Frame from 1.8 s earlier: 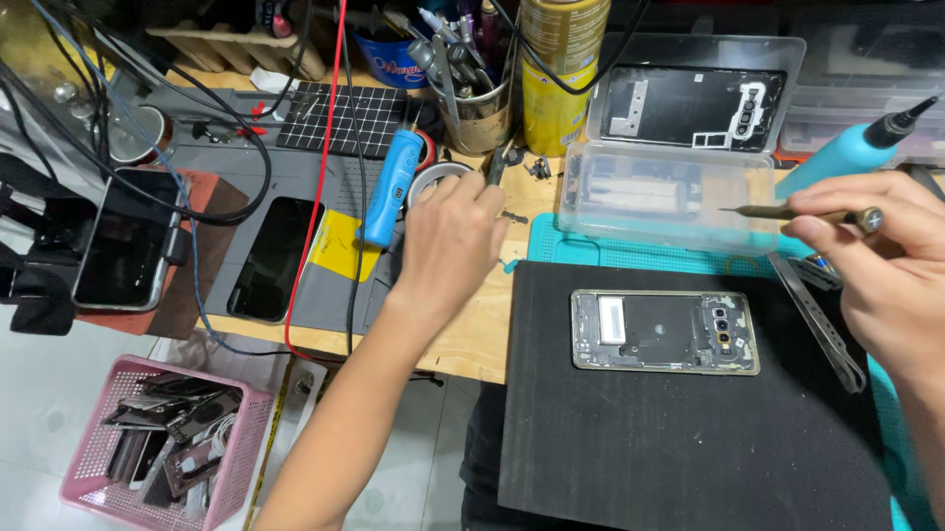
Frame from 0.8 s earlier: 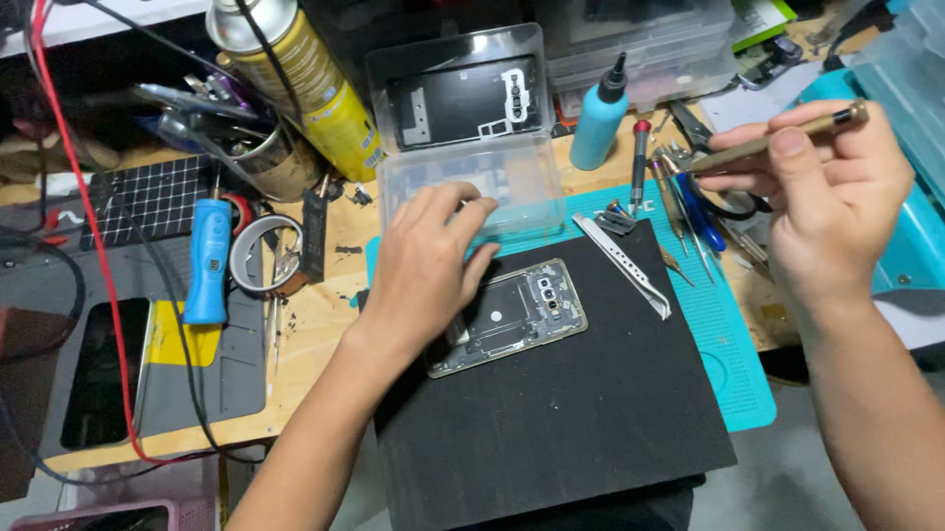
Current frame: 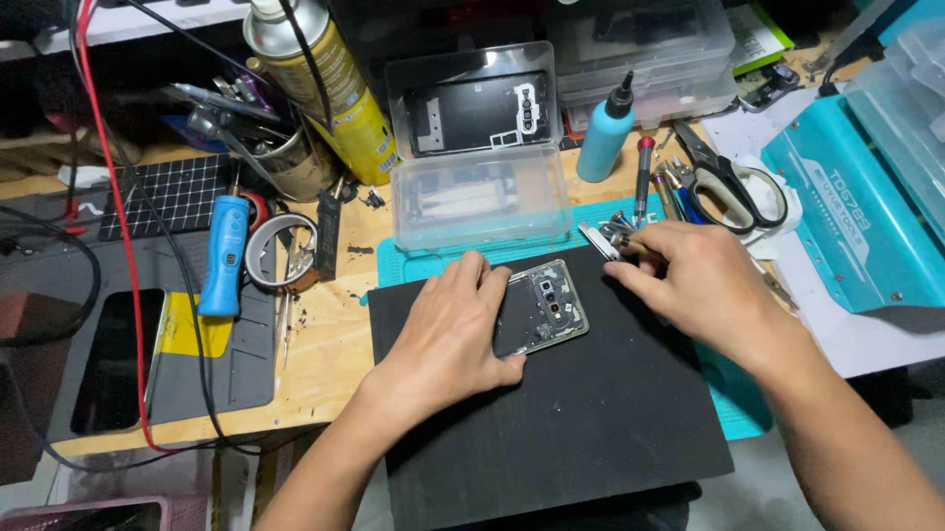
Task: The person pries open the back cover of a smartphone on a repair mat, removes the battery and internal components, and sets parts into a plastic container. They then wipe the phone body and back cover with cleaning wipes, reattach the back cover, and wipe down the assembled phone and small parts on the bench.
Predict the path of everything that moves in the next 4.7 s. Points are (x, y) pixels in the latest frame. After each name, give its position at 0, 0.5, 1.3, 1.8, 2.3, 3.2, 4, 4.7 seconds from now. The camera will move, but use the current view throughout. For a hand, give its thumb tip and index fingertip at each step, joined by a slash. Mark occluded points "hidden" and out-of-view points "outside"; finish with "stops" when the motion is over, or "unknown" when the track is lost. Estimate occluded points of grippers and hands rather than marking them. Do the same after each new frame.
smartphone body with exposed internals: (514, 314) (480, 214) (433, 244) (433, 240) (441, 249) (479, 320) (527, 368) (633, 262)
bronze precision screwdriver: (632, 246) (540, 232) (442, 256) (438, 245) (430, 251) (607, 202) (840, 251) (797, 181)
left hand: (517, 358)/(501, 271) (463, 210)/(438, 179) (330, 261)/(307, 208) (321, 255)/(307, 210) (323, 262)/(306, 219) (368, 344)/(394, 283) (581, 342)/(571, 310) (624, 227)/(624, 211)
right hand: (609, 271)/(637, 262) (507, 256)/(505, 246) (407, 278)/(422, 279) (421, 273)/(417, 266) (409, 274)/(406, 275) (627, 178)/(586, 207) (884, 234)/(806, 238) (784, 174)/(765, 174)

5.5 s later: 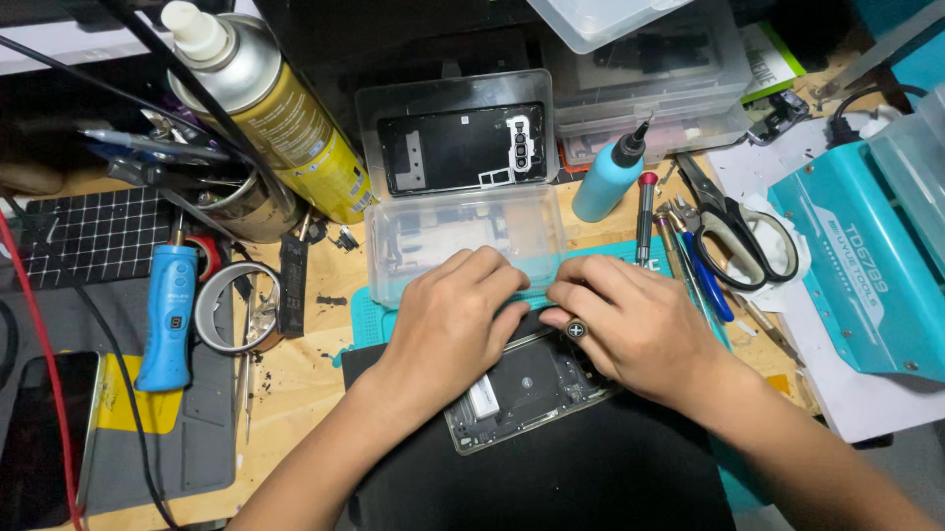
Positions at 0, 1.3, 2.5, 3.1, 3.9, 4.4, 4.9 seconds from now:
smartphone body with exposed internals: (532, 383) (532, 383) (532, 383) (532, 383) (352, 335) (245, 341) (305, 344)
bronze precision screwdriver: (577, 324) (447, 166) (366, 220) (333, 221) (478, 224) (444, 255) (461, 227)
flat black phone battery: (292, 286) (292, 286) (87, 241) (113, 219) (189, 252) stops
bunch of small dark metal parts: (290, 304) (290, 304) (290, 304) (290, 304) (290, 304) (290, 304) (394, 237)
left hand: (521, 313)/(518, 290) (268, 211)/(255, 192) (147, 265)/(132, 254) (157, 259)/(138, 261) (374, 383)/(343, 306) (293, 380)/(264, 298) (331, 387)/(316, 300)
right hand: (550, 322)/(557, 296) (447, 185)/(423, 160) (360, 226)/(350, 211) (329, 226)/(317, 212) (467, 236)/(489, 252) (430, 279)/(452, 265) (450, 238)/(459, 227)

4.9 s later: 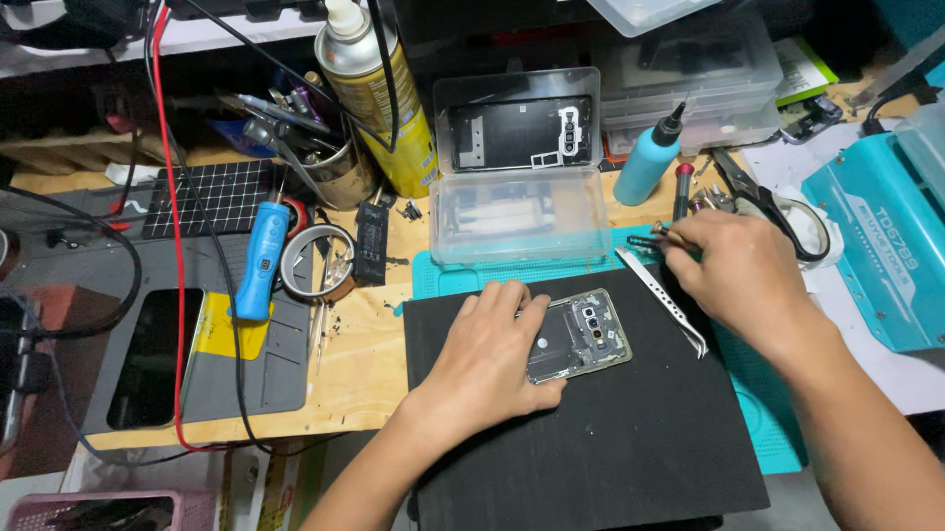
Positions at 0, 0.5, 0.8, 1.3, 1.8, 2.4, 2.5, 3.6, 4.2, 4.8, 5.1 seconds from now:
smartphone body with exposed internals: (558, 339) (582, 351) (604, 354) (638, 357) (637, 358) (660, 317) (654, 300) (656, 286) (650, 272) (605, 253) (602, 252)
bronze precision screwdriver: (676, 240) (714, 222) (714, 233) (764, 272) (720, 287) (785, 261) (803, 255) (818, 225) hidden hidden hidden
silver curved tweezers: (663, 299) (663, 299) (663, 299) (663, 299) (801, 333) (848, 311) (853, 311) (880, 233) hidden hidden hidden
red-capped precision screwdriver: (681, 196) (681, 196) (734, 198) (809, 199) stops
left hand: (553, 387)/(542, 300) (577, 399)/(568, 313) (600, 402)/(590, 313) (635, 400)/(621, 308) (650, 419)/(630, 320) (663, 368)/(635, 272) (660, 358)/(625, 261) (672, 336)/(631, 247) (666, 319)/(623, 236) (643, 257)/(586, 208) (603, 232)/(597, 215)
right hand: (665, 250)/(670, 241) (688, 248)/(706, 233) (708, 259)/(722, 246) (738, 293)/(759, 280) (726, 318)/(737, 300) (776, 279)/(793, 267) (791, 271)/(808, 260) (807, 250)/(818, 234) (789, 244)/(809, 231) (734, 192)/(736, 172) (660, 106)/(648, 91)

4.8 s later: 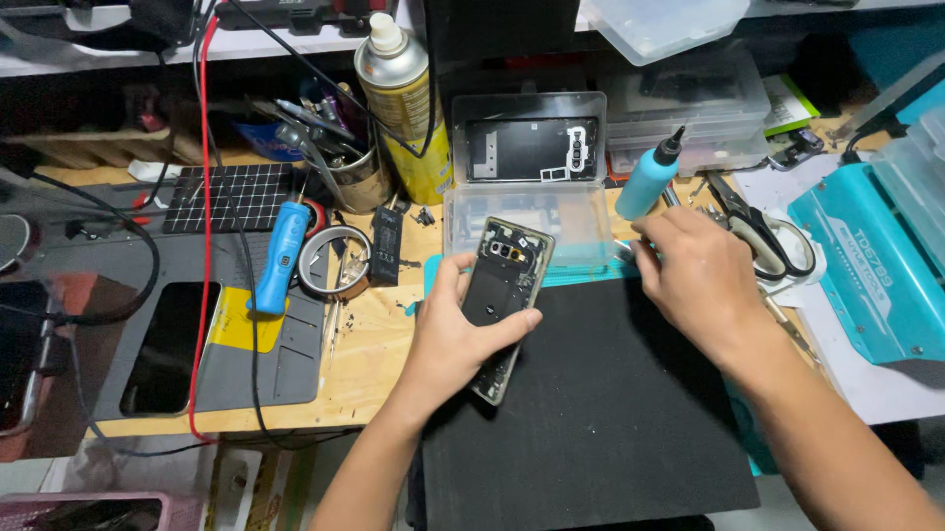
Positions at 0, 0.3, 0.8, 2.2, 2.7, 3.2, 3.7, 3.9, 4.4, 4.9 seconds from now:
smartphone body with exposed internals: (502, 307) (506, 304) (491, 274) (518, 273) (506, 274) (502, 263) (448, 241) (476, 267) (531, 282) (430, 276)
iridescent phone back cover: (532, 150) (532, 150) (532, 150) (532, 150) (532, 150) (532, 150) (497, 113) (497, 117) (506, 111) (594, 188)
SIM card tray: (554, 174) (554, 174) (559, 155) (541, 239) (512, 249) hidden hidden hidden hidden hidden
left hand: (533, 314)/(491, 261) (504, 286)/(507, 266) (491, 282)/(476, 246) (542, 295)/(488, 224) (532, 295)/(478, 229) (532, 285)/(470, 215) (497, 257)/(421, 194) (514, 290)/(446, 218) (518, 305)/(506, 254) (448, 275)/(468, 260)
right hand: (636, 251)/(638, 232) (575, 163)/(565, 149) (580, 153)/(577, 148) (583, 254)/(590, 232) (551, 276)/(561, 261) (536, 278)/(544, 253) (518, 133)/(513, 77) (518, 144)/(514, 83) (529, 110)/(525, 83) (632, 179)/(615, 152)

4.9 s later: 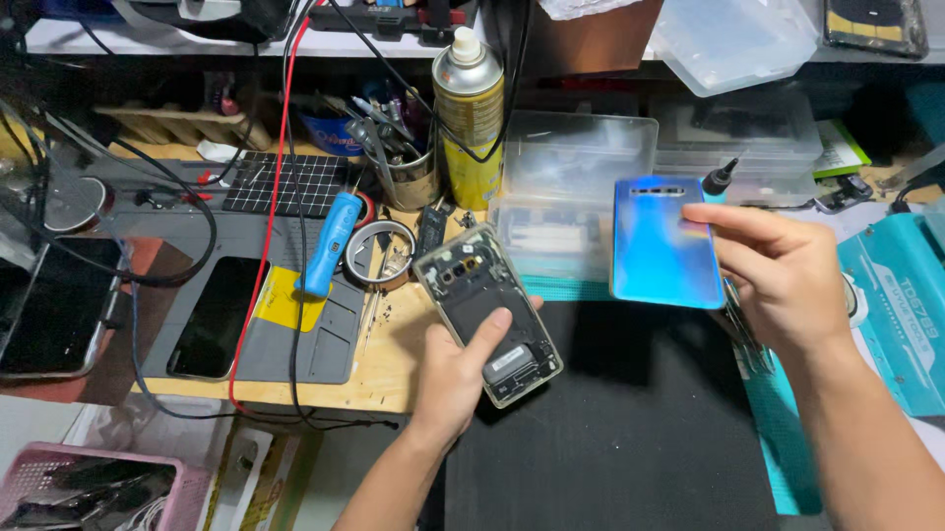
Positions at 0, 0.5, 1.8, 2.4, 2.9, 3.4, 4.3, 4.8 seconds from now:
smartphone body with exposed internals: (487, 314) (535, 291) (540, 263) (527, 271) (539, 286) (546, 294) (506, 271) (582, 291)
iridescent phone back cover: (664, 242) (659, 288) (547, 265) (529, 272) (537, 285) (543, 294) (503, 275) (578, 291)
white cleaning wipe: (783, 256) (783, 256) (783, 256) (783, 256) (783, 256) (783, 256) (783, 256) (805, 290)
left hand: (507, 315)/(526, 302) (525, 258)/(572, 266) (549, 282)/(541, 233) (514, 266)/(523, 236) (509, 253)/(528, 221) (525, 275)/(543, 256) (484, 248)/(487, 231) (560, 255)/(560, 237)
right hand: (710, 240)/(693, 210) (637, 288)/(661, 250) (539, 317)/(547, 243) (540, 291)/(562, 233) (585, 268)/(577, 259) (592, 274)/(592, 267) (515, 265)/(519, 258) (810, 262)/(814, 257)

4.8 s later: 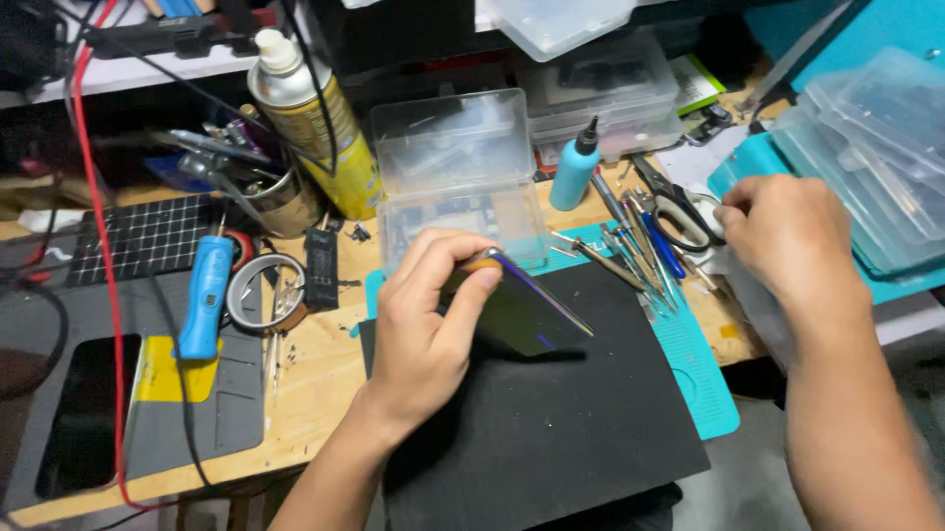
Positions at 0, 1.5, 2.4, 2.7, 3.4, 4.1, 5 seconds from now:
smartphone body with exposed internals: (520, 302) (448, 307) (426, 305) (422, 313) (448, 291) (373, 299) (363, 312)
iridescent phone back cover: (515, 310) (446, 315) (427, 313) (421, 320) (447, 299) (371, 305) (361, 319)
white cleaning wipe: (723, 236) (619, 228) stops
small torn piece of white wipe: hidden (496, 241) (430, 267) (423, 277) (463, 257) (378, 222) hidden
left hand: (489, 270)/(484, 251) (420, 277)/(414, 260) (407, 280)/(409, 248) (396, 284)/(398, 255) (417, 253)/(425, 229) (309, 273)/(311, 250) (310, 289)/(309, 269)
right hand: (721, 206)/(724, 199) (512, 231)/(513, 222) (430, 273)/(425, 266) (424, 281)/(421, 273) (466, 268)/(462, 258) (387, 228)/(378, 215) unknown

